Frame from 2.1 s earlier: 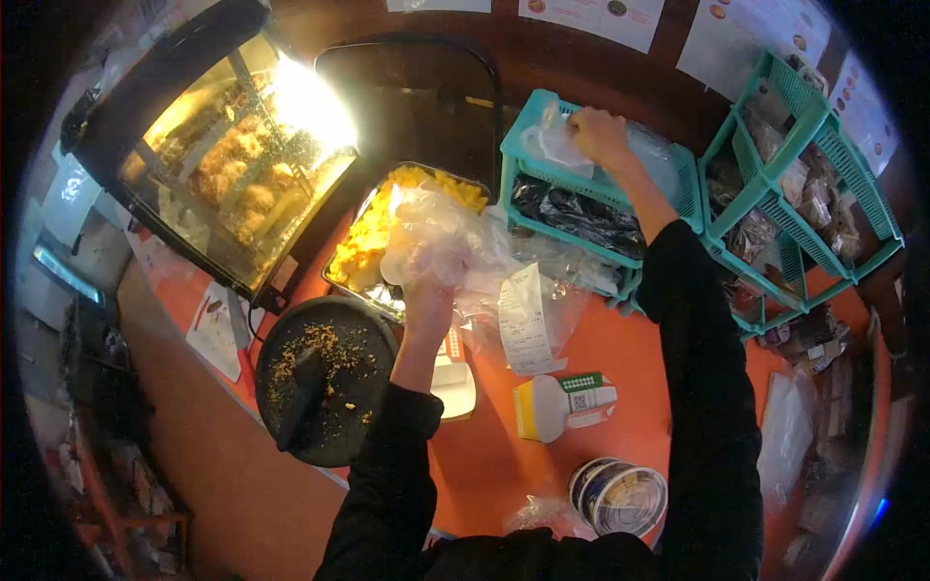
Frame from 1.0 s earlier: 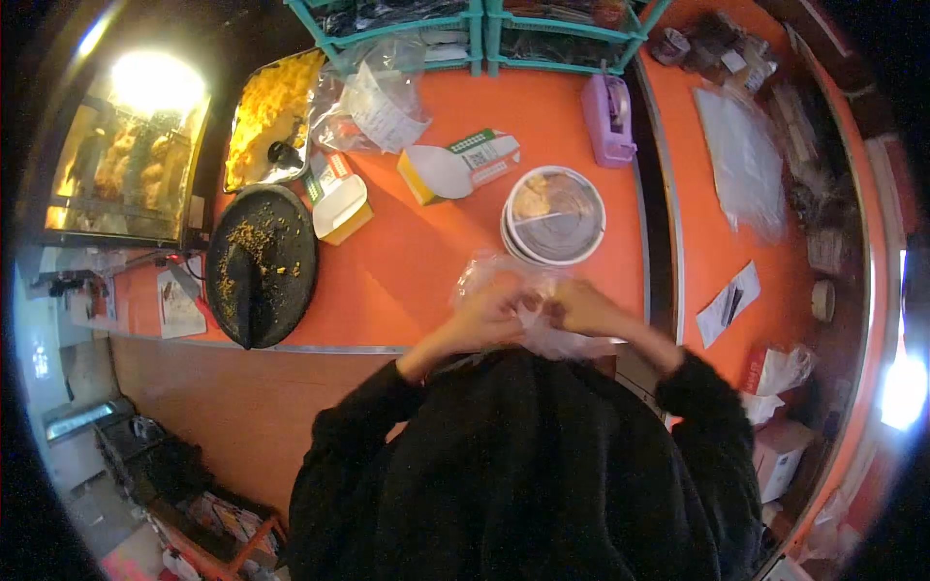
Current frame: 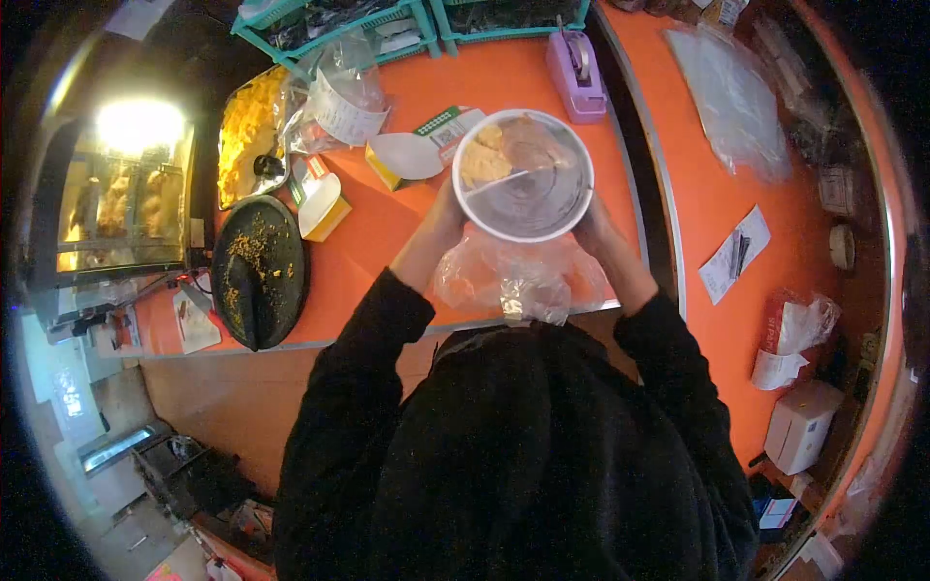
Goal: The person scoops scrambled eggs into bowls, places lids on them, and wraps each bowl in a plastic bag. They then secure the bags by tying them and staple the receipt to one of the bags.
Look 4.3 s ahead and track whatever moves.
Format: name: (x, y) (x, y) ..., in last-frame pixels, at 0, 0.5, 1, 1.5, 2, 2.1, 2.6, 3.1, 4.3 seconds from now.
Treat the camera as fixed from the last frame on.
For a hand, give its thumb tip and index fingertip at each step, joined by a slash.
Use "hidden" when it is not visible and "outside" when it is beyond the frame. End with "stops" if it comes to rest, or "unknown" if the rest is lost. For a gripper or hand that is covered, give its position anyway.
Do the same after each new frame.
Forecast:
clear plastic bag: (519, 279) (519, 279) (523, 246) (516, 285) (516, 290) (508, 288) (515, 240) (511, 259) (500, 197)
stack of lidded food bowls: (523, 176) (522, 275) (519, 282) (519, 282) (519, 282) (519, 281) (515, 229) (525, 228) (525, 228)
left hand: (468, 164)/(491, 164) (478, 242)/(485, 237) (466, 233)/(456, 221) (431, 304)/(429, 293) (423, 301)/(410, 275) (457, 295)/(448, 273) (482, 308)/(466, 285) (432, 262)/(417, 215) (531, 202)/(503, 174)
right hand: (570, 171)/(542, 180) (568, 255)/(548, 258) (582, 244)/(590, 238) (601, 301)/(603, 302) (602, 291)/(599, 278) (573, 296)/(574, 284) (541, 293)/(551, 280) (595, 222)/(590, 204) (538, 242)/(534, 169)

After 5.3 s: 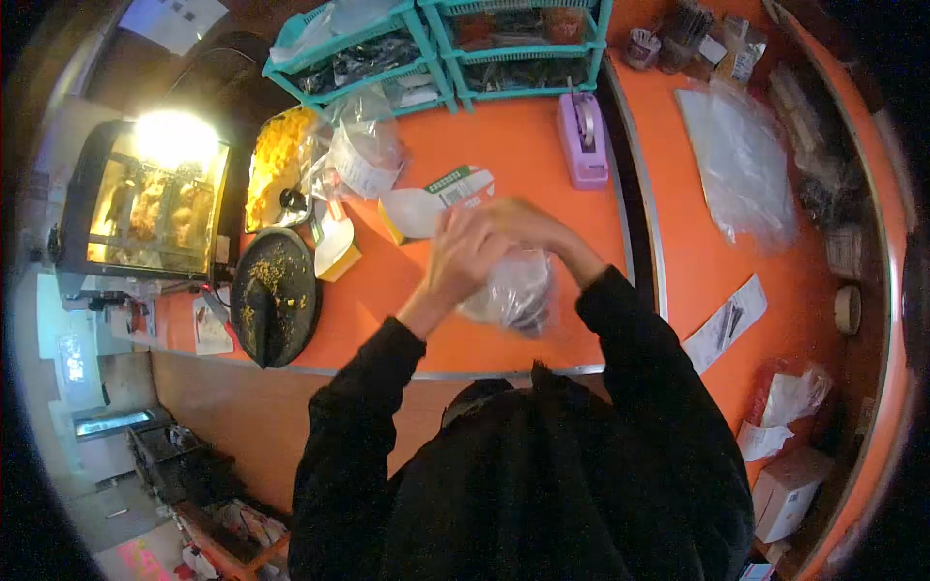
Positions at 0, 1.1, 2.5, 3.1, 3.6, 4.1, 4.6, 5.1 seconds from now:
clear plastic bag: (511, 283) (539, 275) (545, 276) (548, 266) (543, 276) (542, 276) (552, 284) (537, 266)
thin twist tie: hidden hidden hidden hidden outside (564, 252) (567, 273) (525, 292)
left hand: (497, 248)/(499, 244) (548, 278)/(557, 268) (552, 284)/(556, 271) (559, 272)/(561, 257) (545, 288)/(547, 273) (545, 298)/(550, 276) (545, 283)/(556, 269) (543, 271)/(545, 263)
right hand: (477, 230)/(479, 230) (670, 188)/(673, 193) (642, 36)/(648, 37) (646, 32)/(646, 32) outside (572, 253)/(592, 245) (575, 268)/(597, 257) (562, 283)/(572, 274)

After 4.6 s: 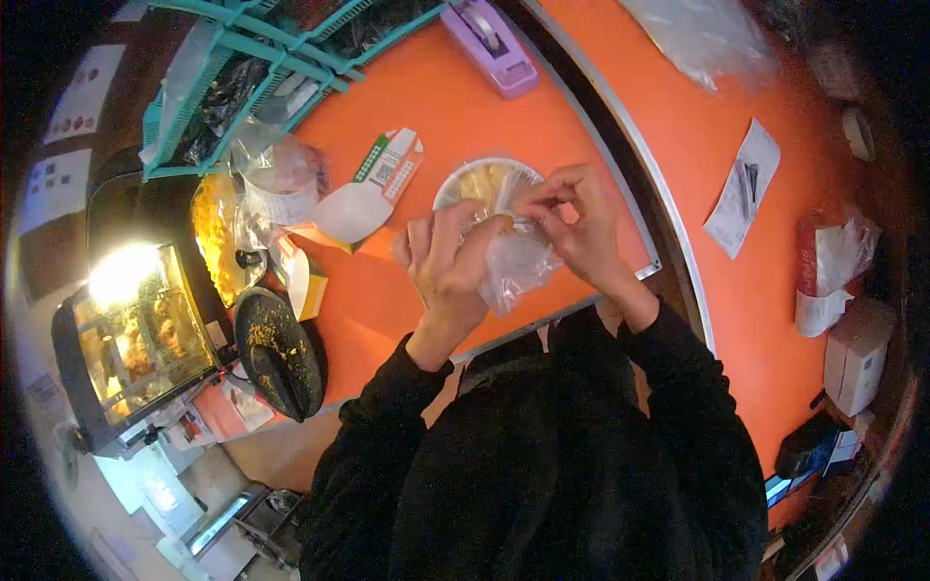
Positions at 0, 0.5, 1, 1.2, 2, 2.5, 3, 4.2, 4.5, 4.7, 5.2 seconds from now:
clear plastic bag: (506, 240) (483, 221) (481, 218) (476, 223) (469, 233) (474, 233) (486, 236) (487, 235) (473, 245) (478, 244) (458, 241)
paper receipt: (741, 189) (741, 189) (741, 189) (741, 189) (741, 189) (741, 189) (743, 189) (554, 216) (520, 243) (511, 254) (528, 292)
small stapler: (748, 187) (748, 187) (748, 187) (748, 187) (748, 187) (748, 187) (758, 197) (575, 281) (529, 321) (503, 336) (512, 277)
thin twist tie: (519, 216) (475, 266) hidden hidden hidden hidden hidden hidden hidden hidden hidden
left hand: (495, 244)/(498, 222) (490, 227)/(489, 215) (476, 224)/(468, 210) (464, 225)/(454, 213) (493, 229)/(476, 216) (496, 232)/(482, 223) (421, 280)/(383, 203) (490, 207)/(440, 177) (433, 277)/(389, 211) (466, 274)/(402, 219) (442, 268)/(395, 247)
right hand: (528, 206)/(549, 181) (520, 231)/(524, 218) (485, 262)/(478, 251) (497, 249)/(505, 231) (507, 222)/(524, 199) (509, 190)/(520, 179) (738, 171)/(746, 178) (585, 284)/(571, 259) (550, 326)/(527, 309) (522, 337)/(496, 321) (513, 309)/(491, 254)

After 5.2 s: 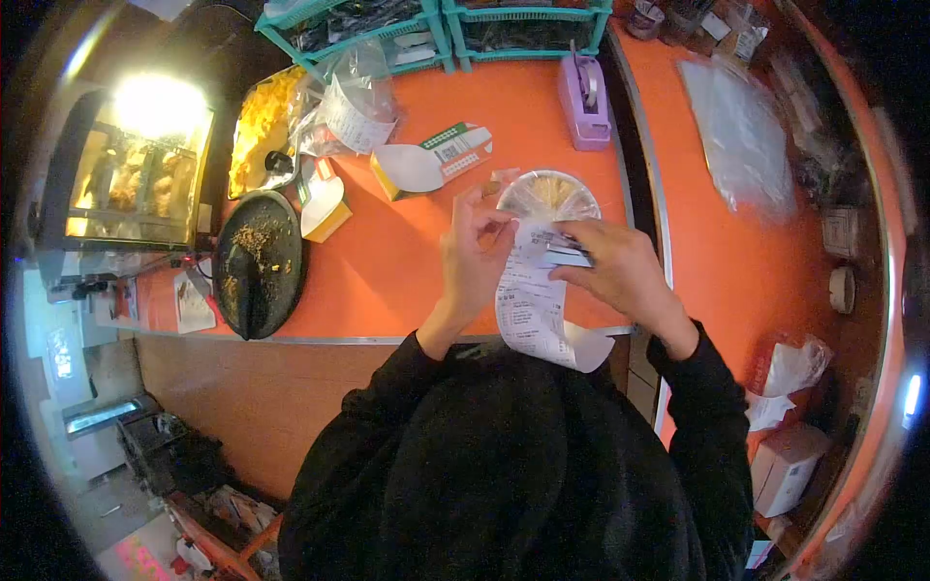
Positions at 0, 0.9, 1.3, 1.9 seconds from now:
clear plastic bag: (543, 208) (538, 211) (569, 221) (784, 390)
stack of lidded food bowls: (548, 218) (548, 218) (559, 222) (778, 390)
paper receipt: (535, 298) (508, 270) (519, 274) (734, 384)
small stapler: (568, 253) (568, 217) (620, 223) (800, 434)
left hand: (512, 226)/(490, 190) (480, 223)/(457, 186) (513, 202)/(531, 208) (774, 324)/(770, 341)
right hand: (562, 275)/(566, 226) (575, 220)/(581, 190) (619, 221)/(604, 218) (800, 435)/(799, 420)

